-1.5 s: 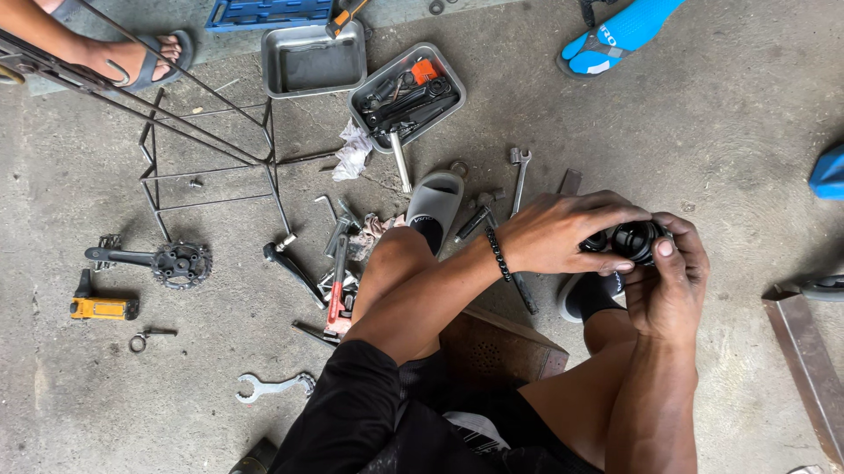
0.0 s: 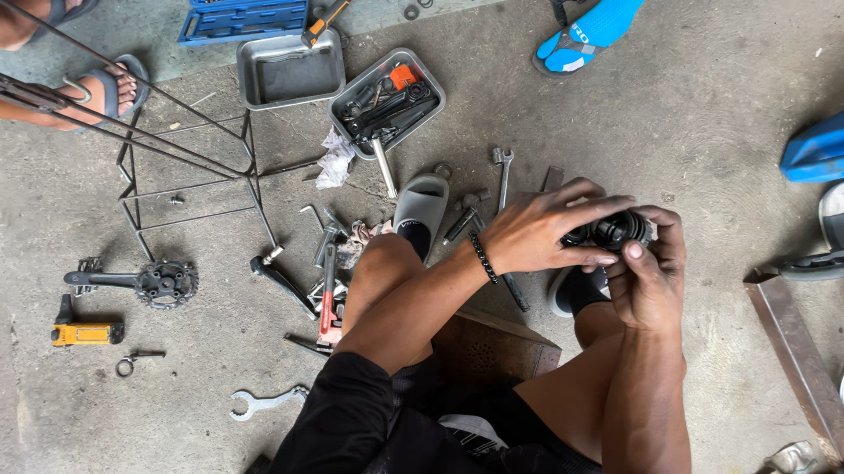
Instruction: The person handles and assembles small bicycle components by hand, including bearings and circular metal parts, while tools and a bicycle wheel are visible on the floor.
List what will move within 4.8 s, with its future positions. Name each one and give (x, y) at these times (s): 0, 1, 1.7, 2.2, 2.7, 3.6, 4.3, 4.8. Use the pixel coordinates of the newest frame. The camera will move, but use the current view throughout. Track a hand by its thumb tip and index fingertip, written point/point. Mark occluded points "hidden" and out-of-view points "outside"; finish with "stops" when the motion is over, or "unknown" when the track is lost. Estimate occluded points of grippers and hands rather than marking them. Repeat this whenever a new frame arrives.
black bottom bracket cups: (620, 230) (611, 241) (626, 227) (535, 202) (580, 176) (797, 369) (780, 309) (717, 249)
black cylindrical bottom bracket sleeve: (578, 236) (572, 249) (576, 233) (501, 209) outside hidden hidden hidden
small dark bearing cup: hidden hidden hidden (446, 289) (446, 289) (446, 272) (425, 108) hidden
left hand: (609, 267)/(627, 202) (594, 280)/(616, 219) (609, 269)/(631, 201) (532, 232)/(534, 177) outside (457, 282)/(441, 251) (442, 116)/(404, 91) unknown
right hand: (636, 244)/(639, 219) (614, 249)/(620, 223) (647, 211)/(637, 198) (550, 182)/(535, 175) (606, 153)/(587, 155) outside/(841, 372) (821, 332)/(787, 311) (752, 256)/(715, 236)

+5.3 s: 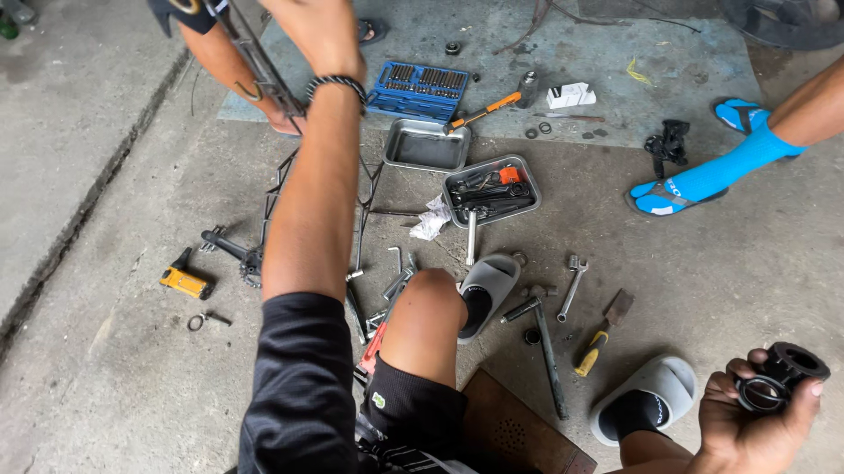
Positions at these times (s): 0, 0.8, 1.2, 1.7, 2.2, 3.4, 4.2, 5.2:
black bottom bracket cups: (778, 378) (819, 413) (842, 432) (784, 391) (780, 366) (800, 367) (795, 367) (789, 365)
black and silver threaded bearing cup: (531, 336) (525, 311) (523, 300) (585, 141) (559, 141) (546, 120) (545, 121) (537, 138)
left hand: outside (513, 332)/(519, 310) (535, 299)/(528, 293) (576, 119)/(600, 149) (522, 145)/(570, 145) (526, 137)/(541, 120) (516, 129)/(546, 127) (507, 128)/(537, 138)
right hand: (810, 389)/(778, 364) outside/(840, 424) outside/(831, 405) (833, 410)/(788, 375) (825, 378)/(778, 353) outside/(803, 356) outside/(796, 354) (836, 381)/(791, 352)

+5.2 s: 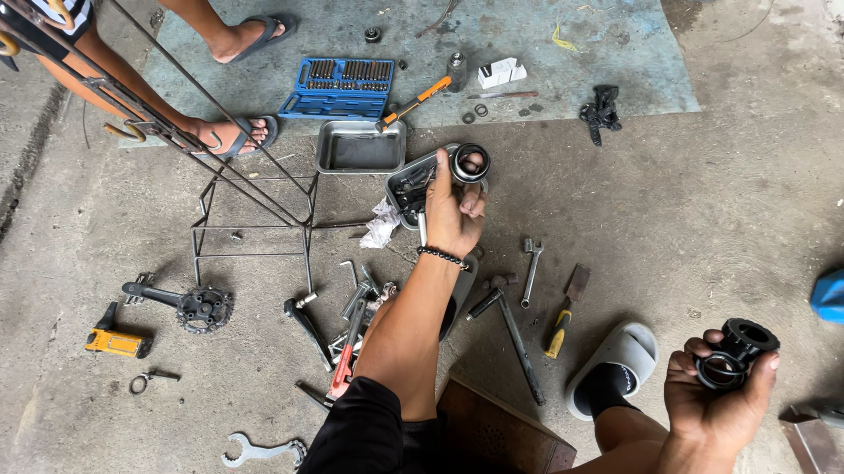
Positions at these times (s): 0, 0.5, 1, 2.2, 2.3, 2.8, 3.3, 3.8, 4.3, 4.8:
black bottom bracket cups: (733, 354) (735, 355) (734, 355) (691, 332) (629, 315) (611, 319) (615, 327) (690, 350) (677, 333) (674, 328)
black and silver threaded bearing cup: (470, 163) (476, 136) (485, 152) (503, 230) (540, 263) (580, 290) (582, 295) (347, 139) (283, 101) (270, 138)
left hand: (439, 155)/(470, 162) (462, 163)/(471, 154) (460, 163)/(471, 163) (489, 261)/(491, 240) (522, 292)/(529, 265) (553, 332)/(570, 296) (559, 335)/(567, 302) (340, 162)/(344, 153) (263, 138)/(279, 111) (200, 133)/(271, 137)
right hand: (776, 366)/(733, 341) (776, 366)/(735, 342) (777, 367)/(734, 343) (732, 360)/(696, 341) (680, 336)/(636, 306) (650, 338)/(608, 299) (659, 344)/(612, 304) (712, 332)/(706, 332) (698, 315)/(692, 310) (694, 314)/(688, 318)

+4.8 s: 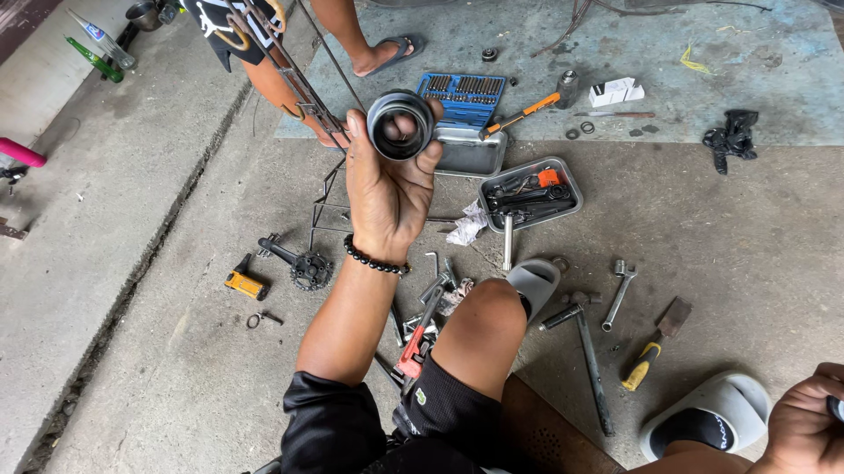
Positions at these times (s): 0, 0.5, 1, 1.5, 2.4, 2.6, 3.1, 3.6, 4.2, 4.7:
black bottom bracket cups: (836, 408) (837, 411) (837, 414) (838, 417) outside outside outside (829, 395) outside hidden
black and silver threaded bearing cup: (400, 125) (396, 138) (418, 141) (455, 137) (459, 163) (465, 129) (464, 136) (526, 73) (565, 177) (479, 235)
left hand: (351, 118)/(401, 124) (348, 132)/(394, 142) (372, 137)/(421, 152) (404, 142)/(453, 128) (416, 158)/(461, 147) (454, 166)/(459, 145) (391, 142)/(442, 126) (494, 102)/(498, 97) (553, 176)/(559, 178) (478, 223)/(481, 231)

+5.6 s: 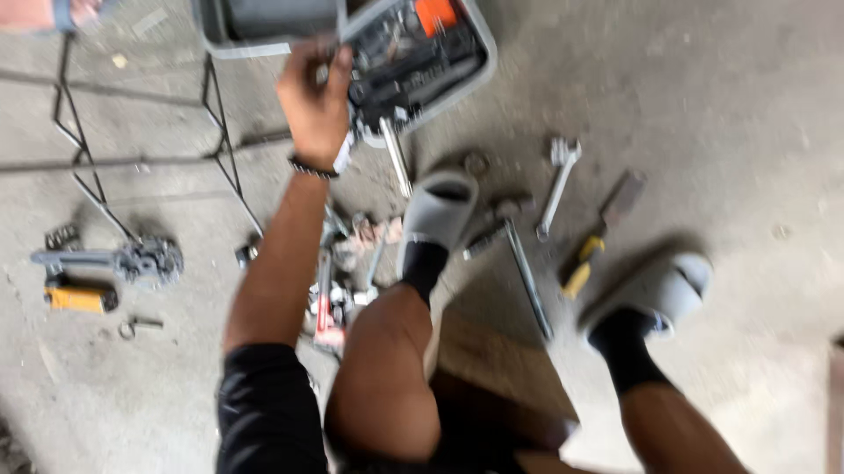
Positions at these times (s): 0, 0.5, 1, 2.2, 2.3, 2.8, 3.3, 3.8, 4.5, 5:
black bottom bracket cups: hidden outside hidden (479, 303) (479, 303) (483, 302) (545, 334) (624, 336) (696, 370) (654, 305)
black bearing cup with silver face: hidden hidden hidden hidden hidden hidden hidden (490, 260) (710, 331) (116, 49)
left hand: (353, 58)/(346, 47) outside outside (569, 404)/(546, 364) (570, 404)/(547, 364) (568, 408)/(544, 370) (595, 354)/(553, 290) (571, 317)/(499, 214) (595, 368)/(629, 252) (206, 70)/(155, 39)
right hand: (817, 387)/(796, 358) outside/(794, 452) (743, 369)/(712, 350) (459, 244)/(448, 244) (461, 246)/(450, 248) (493, 255)/(479, 261) (566, 294)/(545, 308) (719, 327)/(623, 266) (779, 373)/(686, 312) (729, 263)/(654, 255)

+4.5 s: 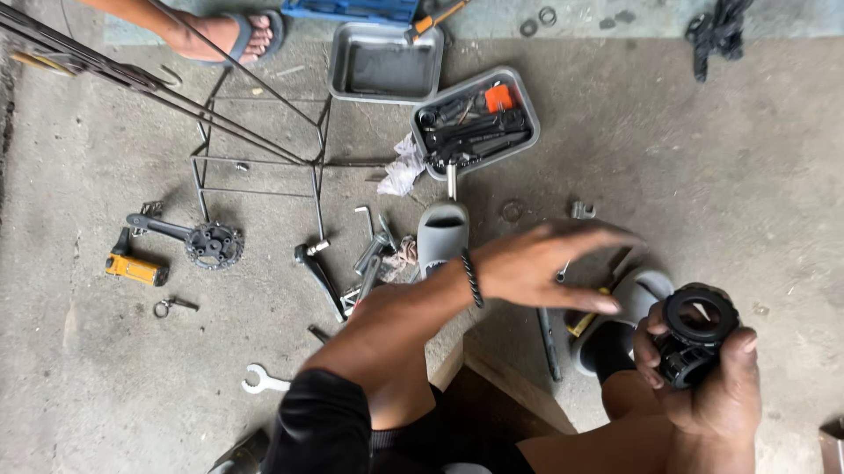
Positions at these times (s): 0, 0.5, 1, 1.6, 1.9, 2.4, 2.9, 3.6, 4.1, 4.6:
black bottom bracket cups: (688, 353) (657, 301) (656, 304) (658, 234) (640, 255) (634, 249) (624, 271) (633, 274) (628, 275) (620, 285)
black bearing cup with silver face: (700, 313) (368, 35) outside hidden hidden hidden hidden hidden hidden hidden
left hand: (610, 327)/(643, 239) (415, 55)/(386, 35) outside (582, 230)/(594, 187) (617, 309)/(631, 261) (631, 304)/(626, 276) (621, 323)/(631, 265) (622, 329)/(623, 294) (620, 323)/(623, 259) (612, 338)/(635, 290)
right hand: (749, 337)/(682, 304) (716, 264)/(659, 259) (715, 272)/(667, 262) (696, 228)/(677, 209) (645, 218)/(645, 221) (651, 231)/(637, 209) (643, 260)/(633, 241) (650, 269)/(635, 255) (648, 279)/(638, 256) (632, 282)/(624, 255)

